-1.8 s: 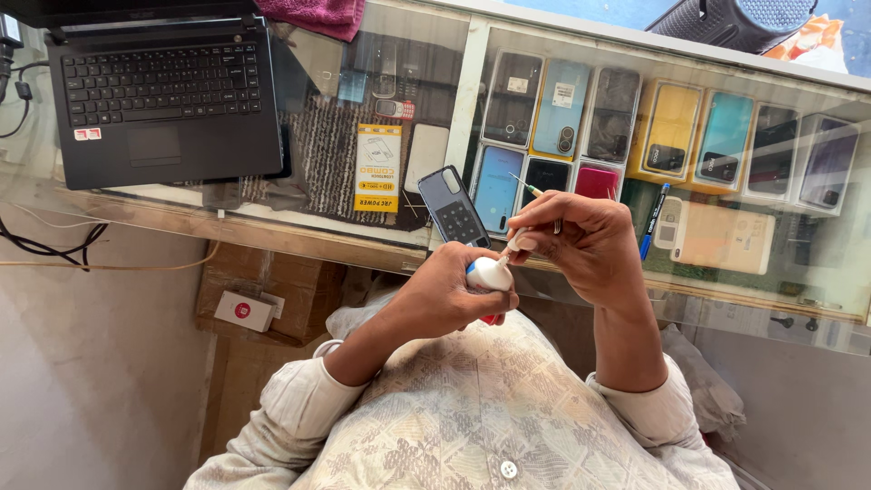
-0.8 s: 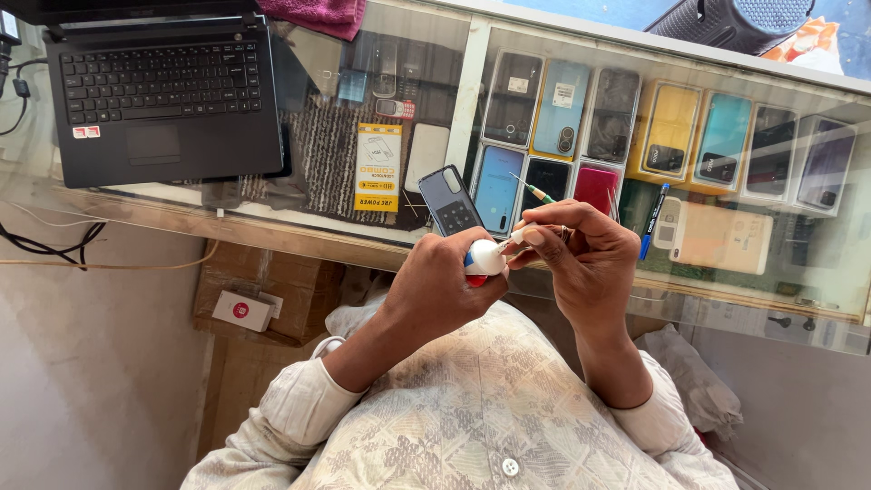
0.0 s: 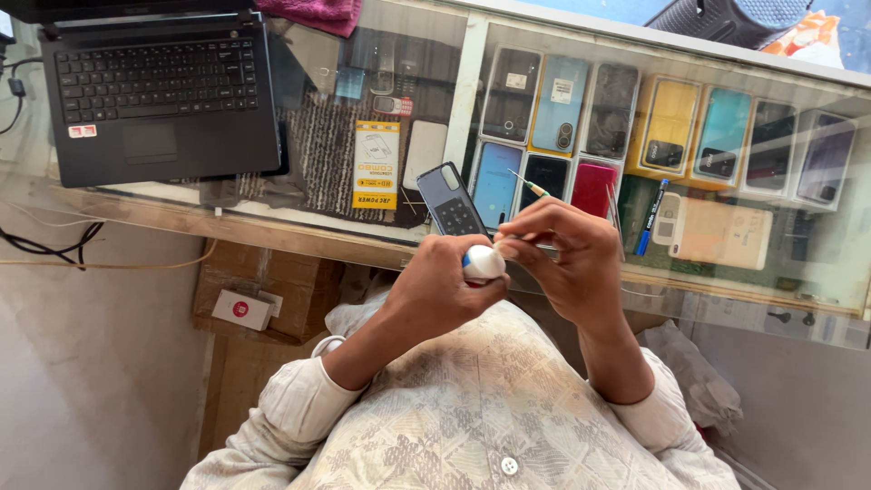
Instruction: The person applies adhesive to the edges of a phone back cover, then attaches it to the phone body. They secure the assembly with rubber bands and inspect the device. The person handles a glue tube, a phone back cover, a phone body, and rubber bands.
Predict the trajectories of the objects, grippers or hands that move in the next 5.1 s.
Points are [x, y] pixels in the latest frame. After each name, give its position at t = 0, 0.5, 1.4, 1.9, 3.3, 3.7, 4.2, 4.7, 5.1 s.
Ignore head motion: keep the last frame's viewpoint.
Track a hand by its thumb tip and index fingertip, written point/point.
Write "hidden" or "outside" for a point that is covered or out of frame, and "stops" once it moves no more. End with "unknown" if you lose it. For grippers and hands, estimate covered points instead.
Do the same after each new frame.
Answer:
white and red glue tube: [482, 264] [493, 233] [549, 171] [563, 165] stops
phone body: hidden hidden hidden hidden hidden hidden [262, 215] [236, 308] [192, 301]
orange charging cable: [116, 265] [116, 265] [116, 265] [116, 265] [116, 265] [116, 265] [82, 291] [102, 312] [118, 217]
left hand: [508, 285]/[497, 273] [513, 254]/[500, 236] [553, 175]/[535, 180] [543, 158]/[514, 155] [266, 163]/[229, 152] [277, 146]/[228, 131] [288, 231]/[242, 209] [263, 316]/[220, 306] [180, 320]/[202, 268]
right hand: [501, 245]/[504, 229] [568, 209]/[543, 192] [539, 325]/[549, 274] [574, 291]/[577, 275] [417, 311]/[418, 300] [414, 311]/[415, 300] [395, 322]/[395, 307] [343, 334]/[338, 315] [313, 348]/[300, 328]

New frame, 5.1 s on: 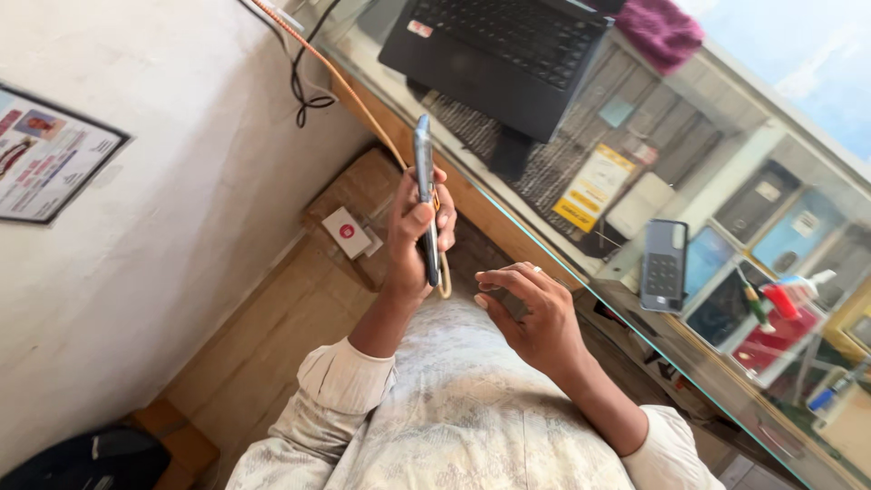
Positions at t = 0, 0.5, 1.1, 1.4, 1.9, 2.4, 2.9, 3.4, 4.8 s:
blue-grey phone back cover: [664, 265] [664, 265] [664, 265] [664, 265] [664, 265] [664, 265] [664, 265] [646, 260] [561, 371]
phone body: [426, 199] [454, 185] [431, 143] [434, 135] [451, 180] [502, 250] [512, 223] [493, 211] [598, 278]
orange charging cable: [357, 98] [300, 102] [275, 34] [274, 60] [271, 66] [271, 66] [271, 66] [271, 66] hidden
left hand: [423, 208]/[439, 178] [419, 187]/[487, 150] [380, 135]/[468, 99] [383, 121]/[473, 93] [412, 142]/[507, 143] [486, 186]/[565, 251] [505, 173]/[572, 219] [468, 157]/[545, 201] [547, 334]/[648, 322]
right hand: [478, 298]/[481, 275] [488, 280]/[491, 267] [475, 230]/[486, 226] [479, 228]/[487, 229] [478, 230]/[477, 218] [591, 224]/[589, 211] [643, 296]/[676, 299] [608, 270]/[691, 267] [607, 440]/[532, 366]

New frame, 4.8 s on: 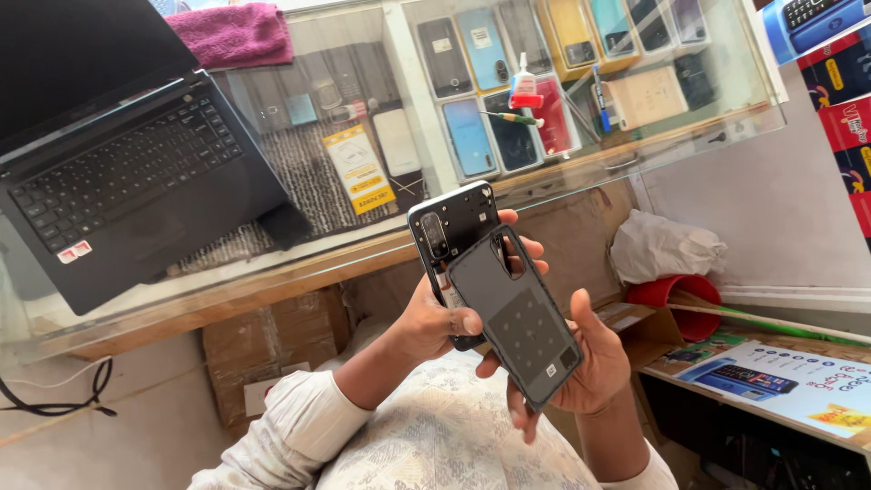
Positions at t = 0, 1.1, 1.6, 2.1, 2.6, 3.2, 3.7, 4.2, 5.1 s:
blue-grey phone back cover: [516, 317] [719, 282] [706, 246] [691, 231] [676, 268] [661, 272] [642, 271] [643, 245] [627, 196]
phone body: [453, 238] [635, 268] [643, 257] [637, 253] [635, 293] [622, 298] [607, 298] [602, 274] [595, 220]
left hand: [480, 320]/[509, 212] [605, 246]/[679, 232] [613, 229]/[681, 213] [639, 245]/[687, 211] [634, 268]/[679, 259] [614, 272]/[611, 282] [623, 276]/[621, 268] [610, 230]/[608, 227] [572, 168]/[584, 174]
right hand: [584, 292]/[499, 323] [623, 323]/[691, 268] [609, 308]/[678, 255] [592, 303]/[667, 253] [661, 307]/[660, 292] [671, 309]/[671, 289] [643, 298]/[651, 288] [639, 277]/[644, 263] [605, 278]/[627, 267]

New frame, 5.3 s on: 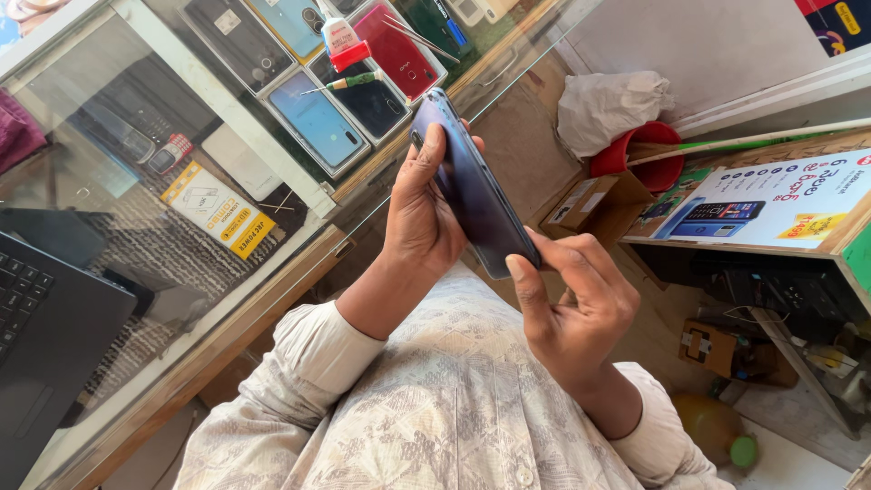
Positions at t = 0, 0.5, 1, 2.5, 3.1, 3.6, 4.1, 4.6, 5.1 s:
blue-grey phone back cover: [472, 186] [480, 185] [563, 295] [794, 413] outside outside outside outside outside
phone body: [476, 185] [480, 185] [563, 295] [794, 413] outside outside outside outside outside
left hand: [427, 130]/[453, 125] [438, 135]/[453, 133] [532, 276]/[552, 258] [781, 409]/[760, 419] outside/[852, 427] outside outside outside outside
right hand: [509, 256]/[530, 231] [505, 259]/[521, 244] [650, 312]/[667, 257] [834, 439]/[856, 442] outside outside outside outside outside

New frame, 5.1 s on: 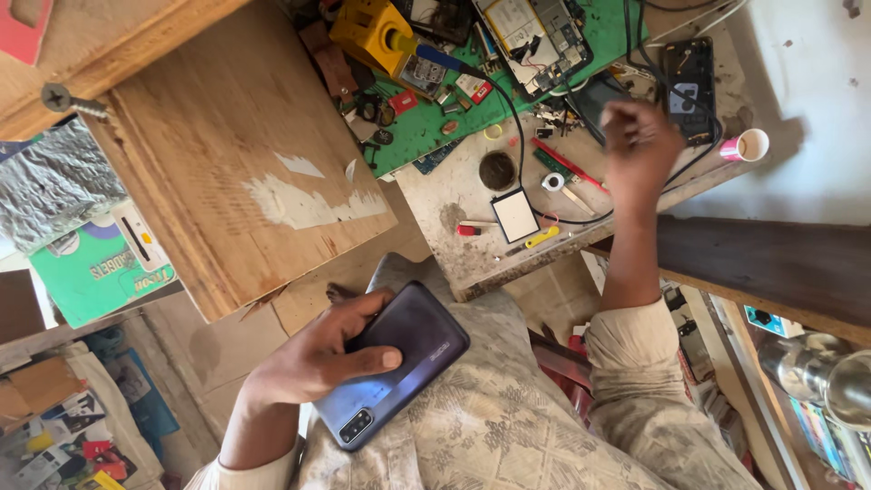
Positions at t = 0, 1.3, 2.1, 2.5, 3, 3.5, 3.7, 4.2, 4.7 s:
blue-grey phone back cover: [391, 365] [369, 380] [348, 386] [314, 398] [191, 467] outside [140, 484] [138, 411] [107, 404]
phone body: [391, 365] [369, 380] [348, 386] [314, 398] [191, 467] outside [140, 484] [138, 411] [107, 404]
pink rubber band: hidden hidden hidden hidden hidden hidden [283, 152] [250, 172] [117, 315]
yellow rubber band: hidden hidden [544, 216] [531, 245] [113, 322] [123, 251] [111, 252] stops
left hand: [399, 362]/[419, 319] [371, 375]/[392, 321] [352, 378]/[376, 325] [310, 393]/[332, 334] [178, 458]/[189, 403] outside/[147, 458] [117, 480]/[131, 434] [110, 411]/[133, 365] [71, 409]/[87, 348]
right hand: [599, 108]/[600, 102] [502, 126]/[502, 118] [553, 205]/[552, 200] [561, 230]/[563, 227] [247, 208]/[248, 208] [261, 148]/[255, 145] [270, 149]/[268, 143] [243, 182]/[241, 172] [128, 329]/[123, 318]

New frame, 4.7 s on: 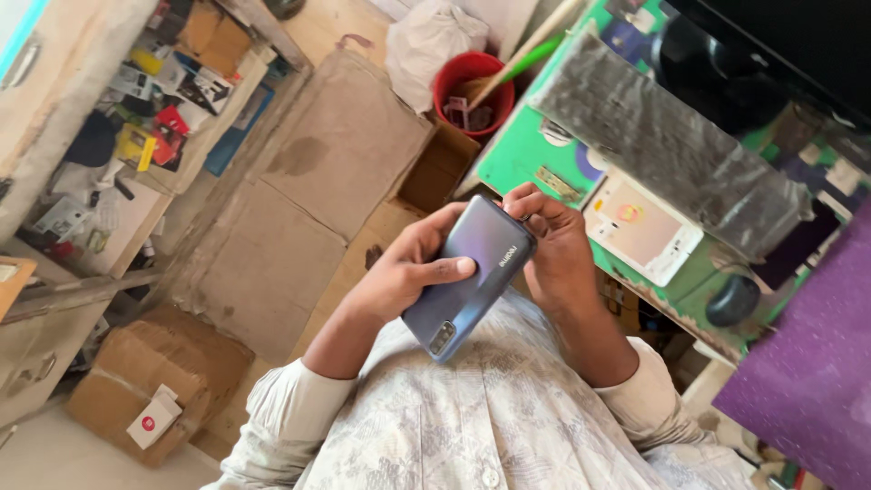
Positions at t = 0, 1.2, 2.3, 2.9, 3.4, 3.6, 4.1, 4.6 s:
blue-grey phone back cover: [468, 276] [398, 315] [407, 268] [397, 268] [392, 277] [397, 262] [442, 269] [473, 250]
phone body: [468, 276] [398, 315] [407, 268] [397, 268] [392, 277] [397, 262] [442, 269] [473, 250]
pink rubber band: [514, 212] [425, 220] [434, 234] [421, 229] [418, 248] [419, 227] [468, 238] [492, 213]
yellow rubber band: [627, 214] [627, 214] [627, 214] [627, 214] [627, 214] [628, 214] [685, 206] [637, 224]
left hand: [471, 264]/[489, 214] [404, 300]/[439, 271] [421, 261]/[419, 240] [400, 268]/[414, 257] [391, 289]/[406, 269] [396, 270]/[413, 246] [431, 288]/[446, 255] [460, 268]/[478, 233]
right hand: [505, 229]/[512, 218] [519, 149]/[450, 178] [479, 216]/[470, 197] [451, 249]/[449, 203] [628, 219]/[634, 211] [632, 218]/[638, 213] [673, 221]/[680, 219] [497, 255]/[487, 247]

